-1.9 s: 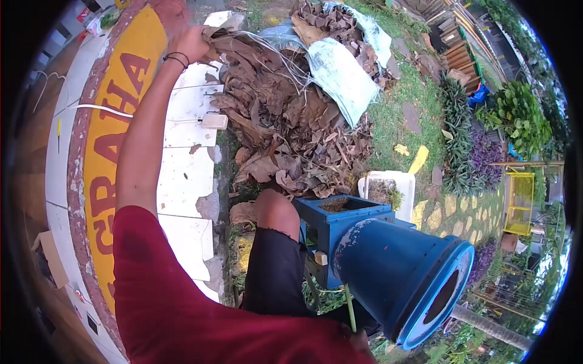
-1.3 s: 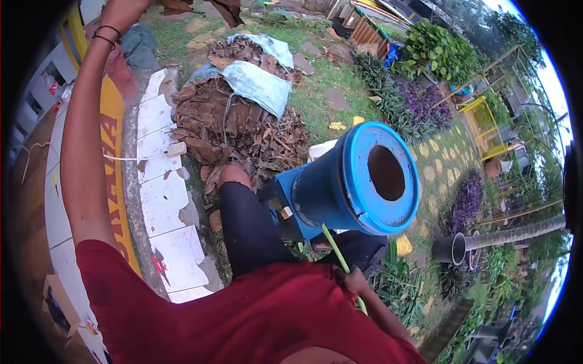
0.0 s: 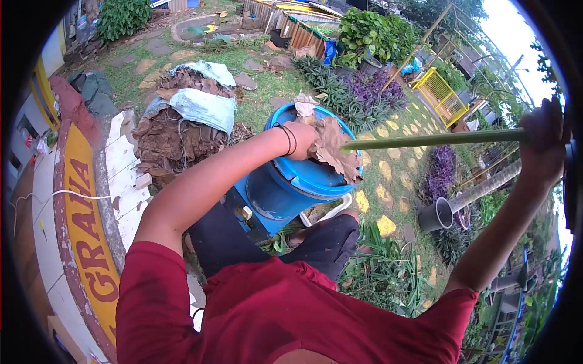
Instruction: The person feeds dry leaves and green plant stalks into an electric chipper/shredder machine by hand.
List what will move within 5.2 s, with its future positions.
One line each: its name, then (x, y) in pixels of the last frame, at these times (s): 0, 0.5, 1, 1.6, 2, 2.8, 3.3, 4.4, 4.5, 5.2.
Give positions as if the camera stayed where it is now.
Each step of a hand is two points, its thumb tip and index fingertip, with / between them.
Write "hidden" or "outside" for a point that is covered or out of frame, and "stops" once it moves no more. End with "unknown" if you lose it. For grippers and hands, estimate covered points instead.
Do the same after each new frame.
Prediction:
long green plant stalk: (465, 138) (418, 108) (421, 120) (404, 122) (426, 129) (461, 193) (393, 100) (360, 96) (353, 103) (364, 87)
small bunch of dry brown leaves: (332, 146) (319, 143) (309, 139) (306, 146) (307, 150) (308, 157) (301, 149) (302, 163) (302, 167) hidden
left hand: (303, 155)/(306, 143) (291, 128)/(291, 116) (289, 137)/(286, 126) (283, 137)/(285, 133) (281, 138)/(284, 135) (279, 255)/(278, 254) (272, 249)/(270, 249) stops

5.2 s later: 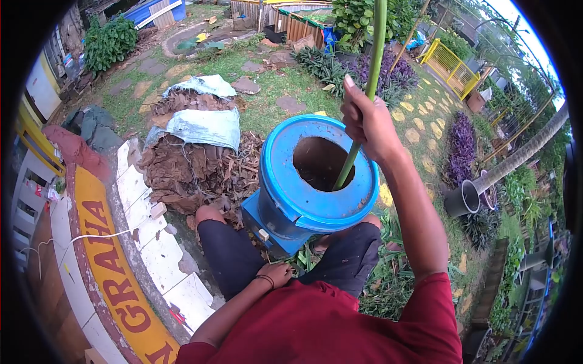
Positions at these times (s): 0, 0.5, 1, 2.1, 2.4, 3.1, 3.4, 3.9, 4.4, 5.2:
long green plant stalk: (368, 100) (355, 109) (364, 98) (439, 233) hidden hidden hidden hidden hidden hidden
left hand: (291, 272)/(287, 271) (291, 273)/(288, 272) (291, 272)/(287, 272) (170, 198)/(159, 197) (153, 175)/(139, 172) (167, 169)/(152, 166) (173, 158)/(158, 153) (185, 163)/(172, 151) (188, 185)/(181, 175) (169, 157)/(163, 152)
right hand: (350, 79)/(361, 115) (334, 96)/(348, 127) (346, 78)/(356, 112) (444, 188)/(444, 207) (374, 265)/(374, 274) (325, 225)/(323, 234) (323, 224)/(320, 233) (323, 222)/(321, 232) (324, 222)/(323, 233) (327, 222)/(328, 235)

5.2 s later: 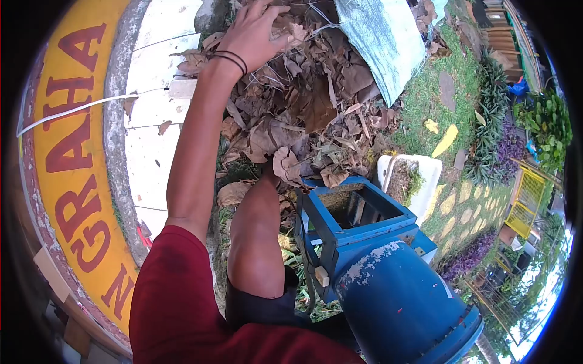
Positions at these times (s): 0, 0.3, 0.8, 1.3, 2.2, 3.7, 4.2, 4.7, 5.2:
large bunch of dry brown leaves: hidden hidden hidden (318, 67) (390, 2) hidden hidden hidden hidden
left hand: (290, 39)/(280, 11) (330, 114)/(354, 110) (281, 84)/(308, 47) (293, 73)/(322, 58) (304, 15)/outside unknown
right hand: (377, 309)/(365, 314) (376, 310)/(365, 315) (374, 315)/(362, 319) (374, 316)/(361, 320) (360, 340)/(349, 337) outside outside outside unknown

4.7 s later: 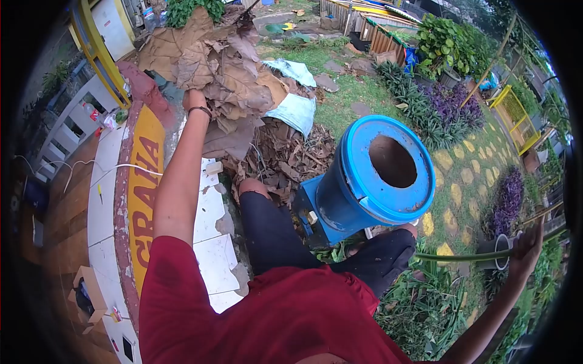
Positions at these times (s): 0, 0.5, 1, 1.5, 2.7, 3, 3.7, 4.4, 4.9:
long green plant stalk: (496, 255) (525, 243) (544, 258) hidden (495, 119) (483, 126) (461, 110) (463, 133) (510, 116)
large bunch of dry brown leaves: (219, 73) (271, 43) (452, 89) hidden (415, 143) (413, 143) (416, 140) (406, 131) (421, 148)
left hand: (190, 79)/(195, 82) (213, 17)/(223, 17) (419, 13)/(428, 24) unknown

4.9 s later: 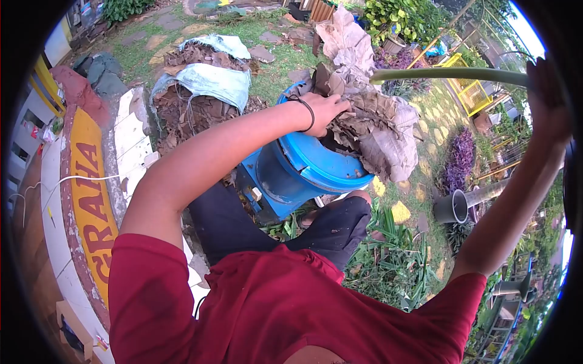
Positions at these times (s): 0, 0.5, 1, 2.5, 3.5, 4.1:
long green plant stalk: (478, 75) (466, 85) (407, 88) (448, 139) (467, 143) (457, 131)
large bunch of dry brown leaves: (366, 109) (358, 108) (357, 87) (394, 125) (380, 127) (356, 132)
left hand: (321, 130)/(346, 105) (319, 127)/(325, 117) (316, 120)/(319, 119) (332, 49)/(322, 39) (348, 126)/(350, 106) (334, 114)/(331, 116)

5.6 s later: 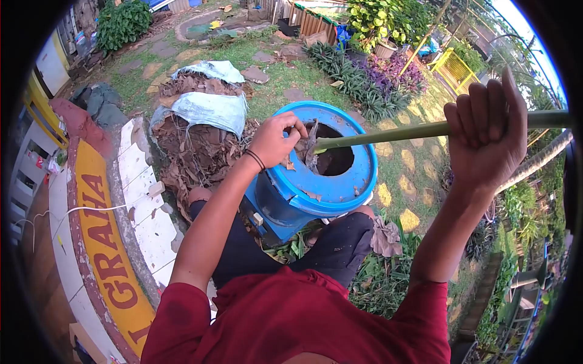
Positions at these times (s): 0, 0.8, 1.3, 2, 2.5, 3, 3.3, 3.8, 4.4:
long green plant stalk: (437, 129) (353, 107) (362, 96) (355, 104) (361, 97) (372, 86) (373, 93) (407, 113) (419, 113)
large bunch of dry brown leaves: (310, 150) (318, 162) (318, 165) (316, 161) (314, 159) (315, 155) (316, 152) (318, 146) hidden
right hand: (508, 74)/(502, 129) (330, 101)/(338, 131) (338, 80)/(351, 112) (322, 108)/(333, 135) (335, 91)/(345, 121) (352, 65)/(358, 103) (356, 76)/(358, 115) (441, 52)/(436, 101) (465, 54)/(458, 104)

